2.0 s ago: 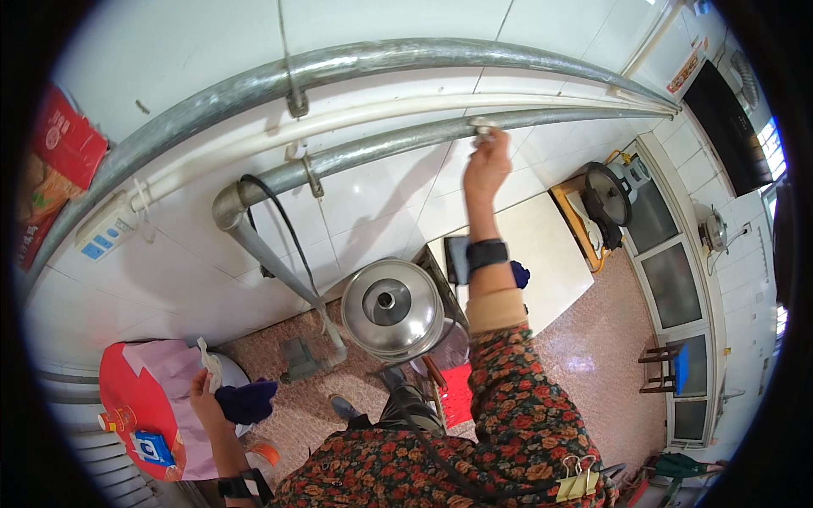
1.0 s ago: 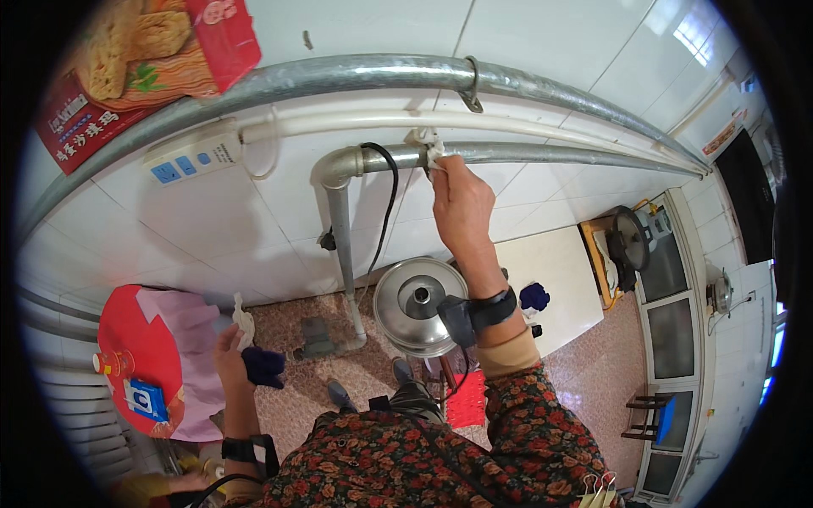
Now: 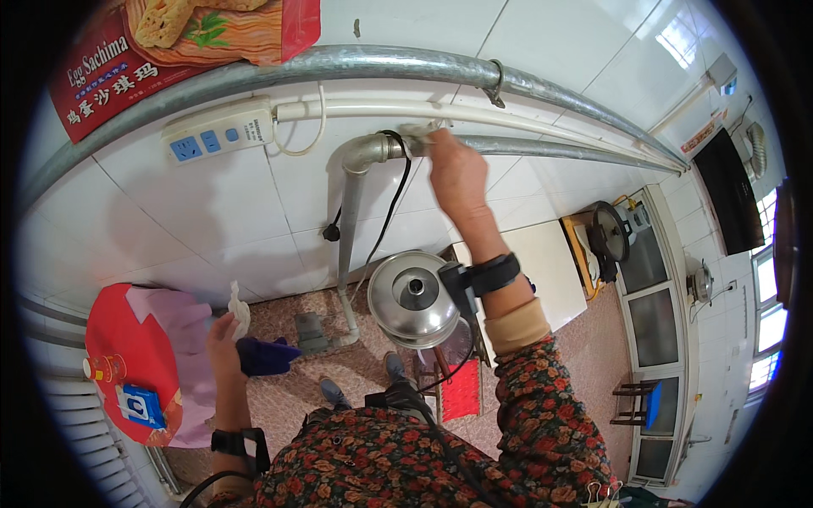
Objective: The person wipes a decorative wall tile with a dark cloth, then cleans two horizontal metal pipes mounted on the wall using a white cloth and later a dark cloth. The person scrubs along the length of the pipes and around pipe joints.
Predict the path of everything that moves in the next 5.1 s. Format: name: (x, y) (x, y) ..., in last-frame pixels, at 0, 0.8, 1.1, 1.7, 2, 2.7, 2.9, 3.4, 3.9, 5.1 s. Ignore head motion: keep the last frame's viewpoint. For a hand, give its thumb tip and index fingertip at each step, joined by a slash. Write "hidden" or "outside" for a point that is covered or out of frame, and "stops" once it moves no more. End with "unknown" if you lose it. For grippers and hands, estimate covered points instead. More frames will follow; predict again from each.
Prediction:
crumpled white cloth: (418, 135) (431, 130) (427, 133) (412, 151) (383, 169) (471, 153) (469, 138) (496, 137) (540, 141) (591, 149)
crumpled white cloth: (238, 312) (228, 321) (235, 316) (233, 319) (231, 320) (220, 322) (226, 320) (266, 303) (309, 288) (331, 285)
dark blue cloth: (266, 356) (259, 363) (250, 363) (251, 365) (258, 363) (249, 363) (245, 365) (287, 346) (330, 329) (350, 319)
left hand: (233, 321)/(231, 315) (226, 332)/(222, 323) (231, 328)/(228, 320) (230, 330)/(228, 322) (227, 330)/(225, 323) (218, 330)/(216, 324) (224, 329)/(223, 324) (259, 309)/(259, 303) (304, 288)/(301, 282) (327, 287)/(324, 281)
right hand: (434, 144)/(434, 142) (441, 141)/(440, 141) (438, 138)/(440, 137) (417, 165)/(417, 160) (390, 180)/(393, 173) (468, 168)/(471, 157) (473, 154)/(474, 151) (514, 147)/(517, 149) (546, 148)/(547, 151) (597, 153)/(596, 155)

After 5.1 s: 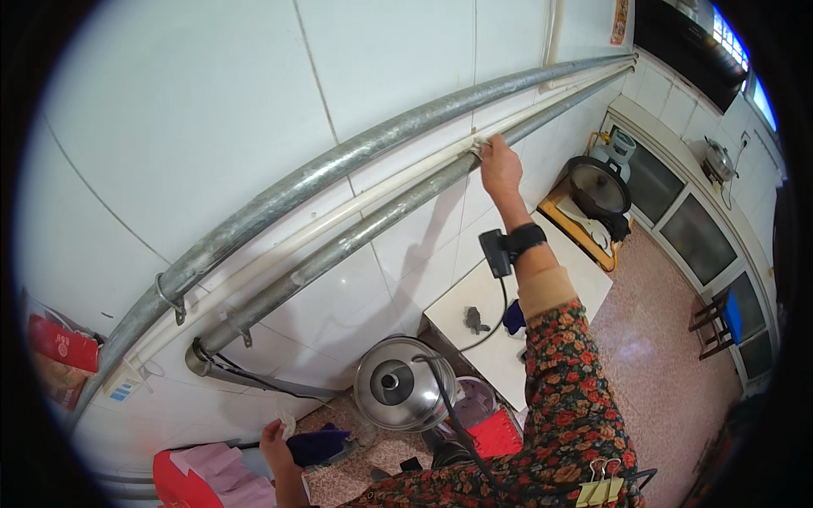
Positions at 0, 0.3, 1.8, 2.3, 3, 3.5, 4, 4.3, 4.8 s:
crumpled white cloth: (479, 146) (460, 144) (375, 189) (264, 252) (276, 244) (232, 276) (181, 321) (157, 338) (169, 327)
crumpled white cloth: (287, 424) (282, 433) (260, 452) (209, 410) (165, 374) (144, 385) stops
dark blue cloth: (315, 446) (309, 458) (276, 485) (226, 470) (202, 423) (177, 422) (175, 428) stops
left hand: (283, 427)/(280, 422) (281, 438)/(277, 432) (258, 459)/(254, 456) (211, 425)/(206, 419) (170, 387)/(165, 378) (143, 387)/(141, 384) stops
right hand: (489, 145)/(492, 148) (467, 146)/(466, 141) (377, 200)/(379, 196) (278, 257)/(280, 258) (274, 256)/(278, 253) (241, 282)/(241, 281) (184, 326)/(184, 322) (168, 342)/(169, 337) (175, 333)/(177, 331)

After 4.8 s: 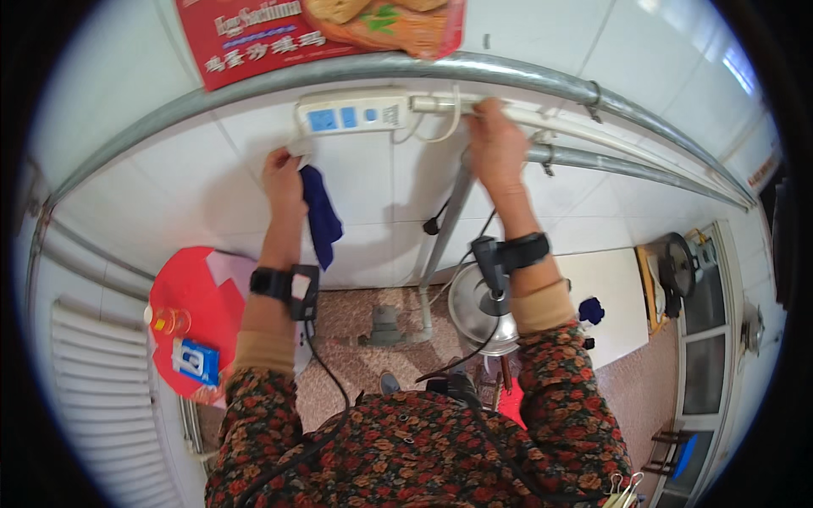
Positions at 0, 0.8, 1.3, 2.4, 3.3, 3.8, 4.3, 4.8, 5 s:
crumpled white cloth: (473, 107) (526, 152) (486, 202) (640, 255) (630, 97) (622, 94) (523, 114) (553, 135) (610, 137)
dark blue cloth: (320, 216) (426, 235) (440, 237) (577, 319) stops
left hand: (298, 151)/(294, 148) (446, 176)/(451, 172) (419, 189)/(445, 194) (543, 302)/(537, 306) (338, 169)/(358, 183) (345, 171)/(372, 182) (344, 160)/(368, 182) (335, 162)/(359, 181) (334, 162)/(358, 180)
right hand: (473, 116)/(482, 116) (532, 173)/(531, 162) (489, 220)/(485, 207) (643, 266)/(642, 258) (627, 102)/(631, 98) (623, 100)/(629, 102) (526, 138)/(528, 119) (560, 137)/(562, 133) (604, 147)/(607, 143)

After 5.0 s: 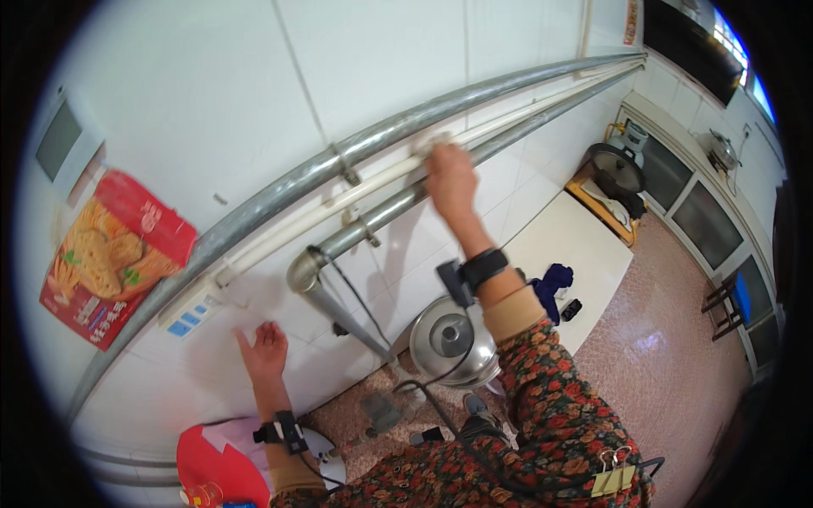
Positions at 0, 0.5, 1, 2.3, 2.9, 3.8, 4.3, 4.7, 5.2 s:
crumpled white cloth: (432, 146) (501, 117) (523, 108) (538, 103) (562, 142) (550, 98) (559, 93) (514, 114) (490, 288)
left hand: (230, 327)/(257, 330) (224, 332)/(250, 336) (224, 332)/(248, 339) (226, 329)/(249, 339) (232, 327)/(250, 332) (262, 306)/(258, 297) (239, 329)/(251, 327) (245, 319)/(263, 327) (483, 294)/(474, 284)
right hand: (432, 161)/(432, 155) (500, 130)/(502, 123) (523, 119)/(524, 116) (537, 109)/(538, 110) (564, 141)/(560, 140) (555, 108)/(551, 100) (563, 99)/(560, 95) (519, 121)/(517, 115) (500, 294)/(489, 281)

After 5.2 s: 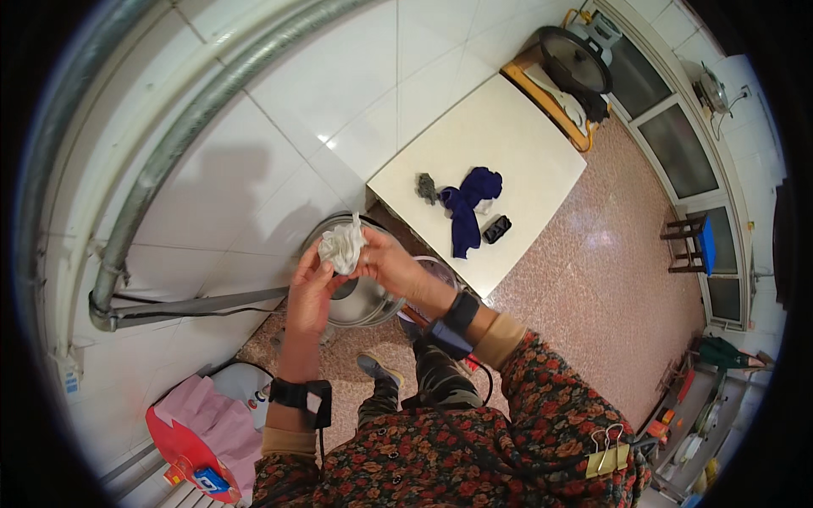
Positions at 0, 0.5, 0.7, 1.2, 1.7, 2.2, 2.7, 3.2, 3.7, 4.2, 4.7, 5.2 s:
crumpled white cloth: (340, 246) (389, 240) (386, 244) (376, 262) (379, 173) (227, 262) (241, 327) (254, 318) (241, 344) (223, 386) (218, 411) (232, 391)
dark blue cloth: (461, 222) (461, 222) (461, 222) (452, 210) (419, 179) outside outside outside outside (41, 192) (89, 65) hidden
left hand: (327, 260)/(323, 238) (388, 246)/(387, 239) (382, 250)/(381, 245) (368, 270)/(371, 262) (374, 186)/(382, 168) (218, 272)/(226, 251) (234, 348)/(251, 338) (245, 335)/(256, 318) (239, 360)/(238, 344) (222, 397)/(223, 381) (220, 421)/(218, 412) (231, 403)/(232, 390)
right hand: (355, 257)/(339, 236) (403, 248)/(396, 246) (464, 225)/(469, 225) (465, 216)/(465, 217) (430, 181)/(429, 148) outside outside outside outside (69, 215)/(42, 219) (123, 81)/(85, 57) unknown

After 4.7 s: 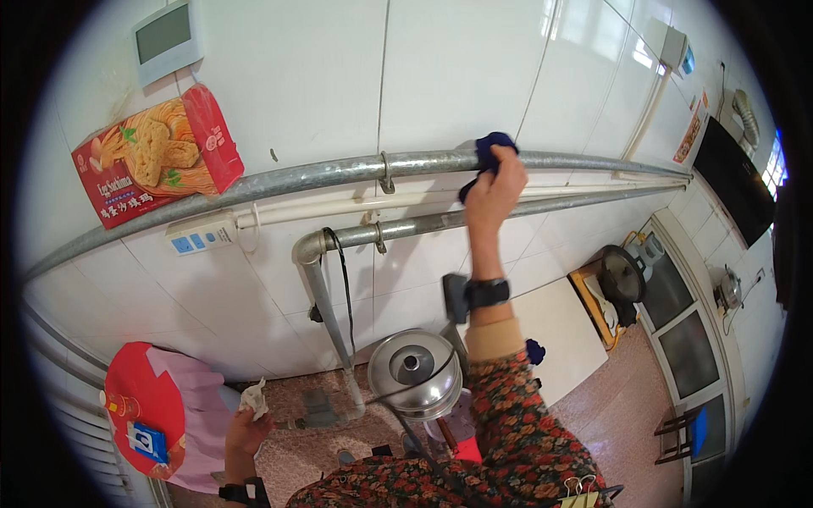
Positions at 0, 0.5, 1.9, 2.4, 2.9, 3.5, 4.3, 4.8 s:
crumpled white cloth: (254, 399) (293, 391) (244, 436) (242, 433) (250, 424) (268, 404) (326, 216) (290, 225)
dark blue cloth: (492, 155) (383, 148) (278, 178) (349, 240) (300, 213) (383, 199) (518, 188) (538, 188)
left hand: (249, 407)/(252, 400) (286, 399)/(291, 391) (241, 443)/(243, 435) (239, 440)/(241, 433) (247, 430)/(249, 425) (261, 412)/(263, 405) (315, 226)/(330, 217) (283, 223)/(295, 215)
right hand: (489, 176)/(492, 149) (405, 192)/(393, 158) (295, 203)/(278, 194) (366, 256)/(352, 247) (317, 234)/(305, 226) (392, 227)/(386, 218) (515, 197)/(515, 187) (542, 199)/(539, 192)

